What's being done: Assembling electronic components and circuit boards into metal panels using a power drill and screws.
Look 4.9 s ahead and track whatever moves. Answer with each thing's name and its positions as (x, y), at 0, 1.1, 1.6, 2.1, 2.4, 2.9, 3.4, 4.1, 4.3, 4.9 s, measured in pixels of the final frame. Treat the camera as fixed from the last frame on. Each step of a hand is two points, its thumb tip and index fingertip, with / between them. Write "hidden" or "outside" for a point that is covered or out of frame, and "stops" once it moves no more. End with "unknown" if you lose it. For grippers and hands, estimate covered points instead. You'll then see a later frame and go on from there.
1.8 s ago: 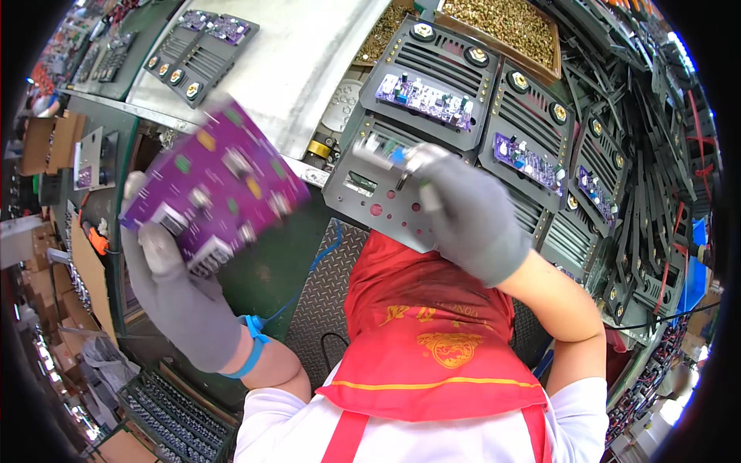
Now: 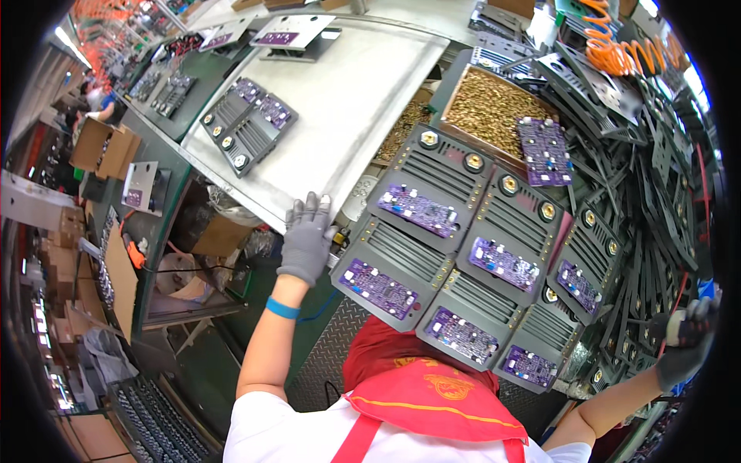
orange and black power drill: hidden (668, 323) (661, 323) (664, 319) (654, 314) (648, 327) (604, 308) (591, 300) (592, 300) (610, 289)
handful of brass screws: hidden hidden hidden (387, 123) (400, 131) (383, 202) (494, 293) hidden hidden hidden
left hand: (331, 227)/(325, 196) (403, 155)/(407, 147) (409, 149)/(408, 143) (374, 108)/(392, 111) (383, 123)/(405, 128) (374, 166)/(399, 181) (489, 267)/(506, 296) (500, 279)/(514, 308) (506, 271)/(517, 304) (507, 282)/(500, 314)

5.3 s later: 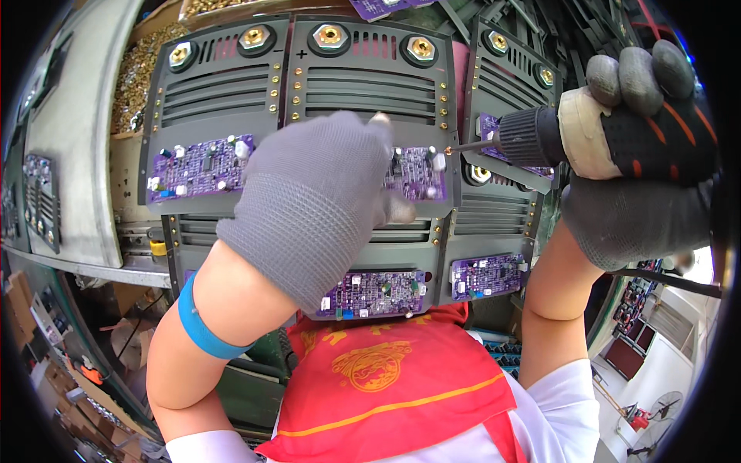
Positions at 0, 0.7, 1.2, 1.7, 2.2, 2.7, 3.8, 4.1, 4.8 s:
orange and black power drill: (608, 137) (560, 142) (561, 127) (610, 167) outside (440, 321) (537, 242) (479, 101) (397, 135)
handful of brass screws: hidden hidden hidden (274, 197) (278, 222) (281, 217) (263, 249) hidden hidden
left hand: (391, 210)/(375, 132) (390, 212)/(384, 134) (389, 197)/(378, 132) (250, 170)/(294, 137) (232, 183)/(312, 203) (235, 163)/(310, 187) (242, 170)/(310, 191) (295, 196)/(286, 127) (316, 187)/(311, 145)
right hand: (695, 150)/(652, 77) (644, 133)/(604, 74) (662, 131)/(628, 79) unknown

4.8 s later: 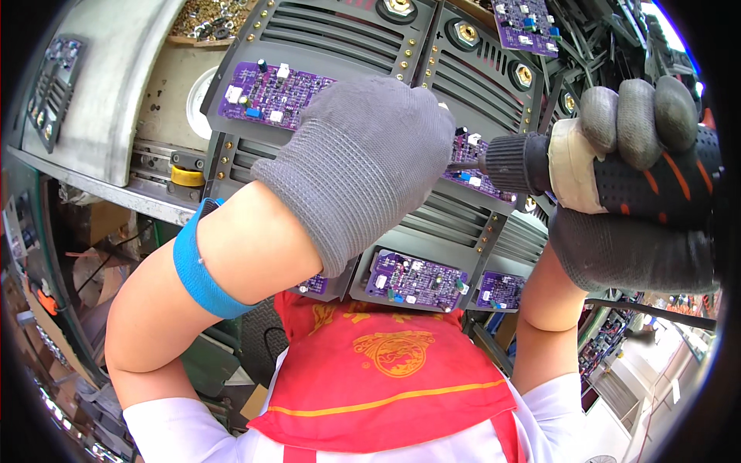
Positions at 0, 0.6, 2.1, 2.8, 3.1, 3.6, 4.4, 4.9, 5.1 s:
orange and black power drill: (596, 168) (606, 173) hidden (537, 17) (538, 15) outside hidden hidden outside
handful of brass screws: hidden hidden hidden hidden hidden hidden (181, 144) (197, 183) (200, 175)
left hand: (402, 166)/(412, 125) (417, 157)/(411, 132) (247, 102)/(332, 103) (303, 143)/(331, 78) (310, 147)/(331, 83) (312, 144)/(337, 80) (168, 90)/(218, 63) (155, 108)/(247, 134) (167, 100)/(239, 118)

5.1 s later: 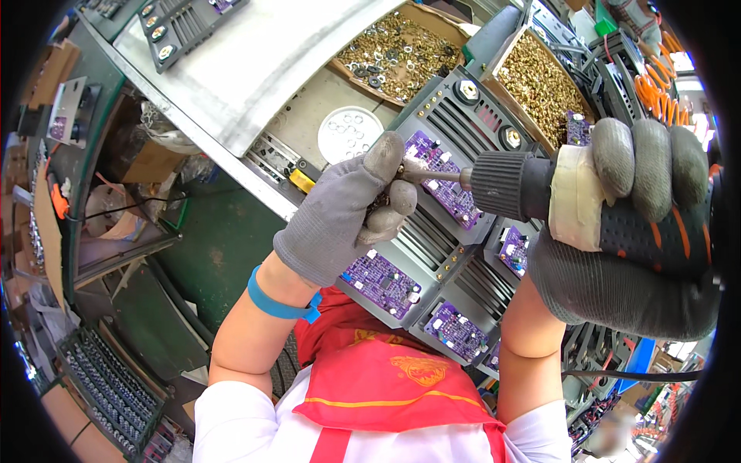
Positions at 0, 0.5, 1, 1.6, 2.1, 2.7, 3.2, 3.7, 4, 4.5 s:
orange and black power drill: (591, 203) (587, 203) (585, 144) (541, 128) (525, 123) (582, 226) (548, 348) (505, 385) (524, 352) (501, 343)
handful of brass screws: (380, 199) (390, 200) hidden hidden hidden (353, 196) (370, 277) hidden hidden hidden
left hand: (386, 134)/(423, 177) (399, 134)/(433, 163) (384, 165)/(417, 124) (383, 178)/(397, 147) (381, 175)/(409, 139) (369, 166)/(399, 158) (377, 231)/(408, 245) (371, 256)/(412, 277) (387, 295)/(393, 271) (364, 293)/(396, 256)
right hand: (688, 308)/(703, 238) (680, 310)/(691, 244) (684, 196)/(657, 127) (657, 142)/(564, 61) (625, 106)/(564, 54) (677, 214)/(664, 167) (642, 354)/(622, 316) (589, 401)/(536, 374) (595, 365)/(548, 347) (547, 355)/(498, 345)

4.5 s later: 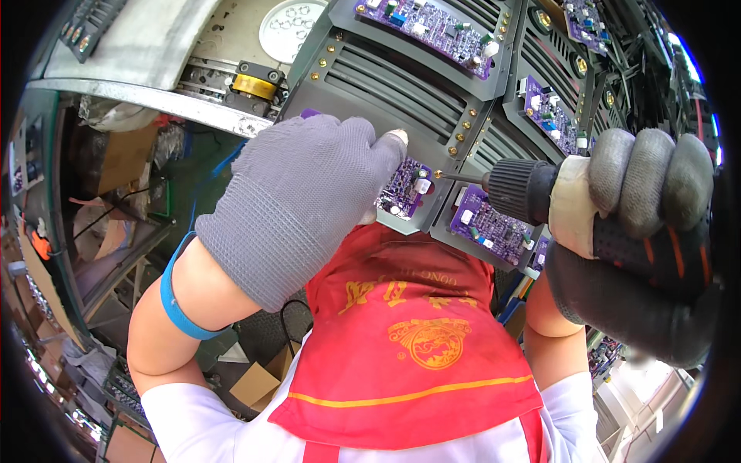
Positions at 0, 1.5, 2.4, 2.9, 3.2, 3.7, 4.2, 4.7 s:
orange and black power drill: (596, 214) (638, 136) (677, 109) (663, 88) (660, 84) (662, 127) (634, 116) (544, 65)
left hand: (357, 199)/(388, 138) (283, 111)/(326, 80) (243, 27)/(296, 45) (252, 5)/(269, 21) (225, 51)/(299, 82) (246, 64)/(336, 141) (201, 75)/(300, 112) (286, 158)/(320, 108)
right hand: (670, 225)/(593, 219) (673, 190)/(663, 176) unknown

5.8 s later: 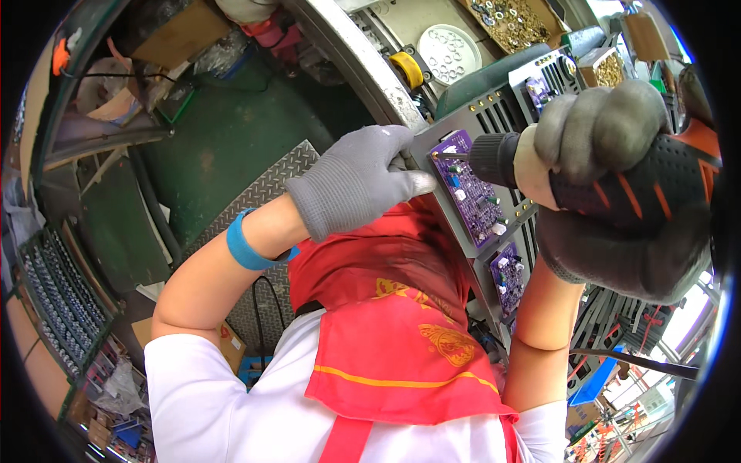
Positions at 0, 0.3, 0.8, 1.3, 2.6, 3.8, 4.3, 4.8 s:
orange and black power drill: (596, 174) (634, 308) (595, 384) (579, 370) (557, 364) (568, 368) (569, 366) (573, 365)
handful of brass screws: hidden hidden (528, 290) (535, 301) hidden hidden (486, 292) (493, 292)
left hand: (428, 183)/(412, 171) (394, 191)/(415, 188) (565, 263)/(547, 267) (569, 270)/(558, 285) (472, 298)/(513, 268) (535, 268)/(529, 258) (523, 264)/(520, 256) (543, 244)/(525, 251)
right hand: (585, 115)/(590, 90) (678, 333)/(671, 327) (612, 439)/(611, 418) (596, 421)/(603, 405) (576, 376)/(588, 376) (596, 364)/(604, 372) (611, 366)/(616, 379) (610, 358)/(616, 380)

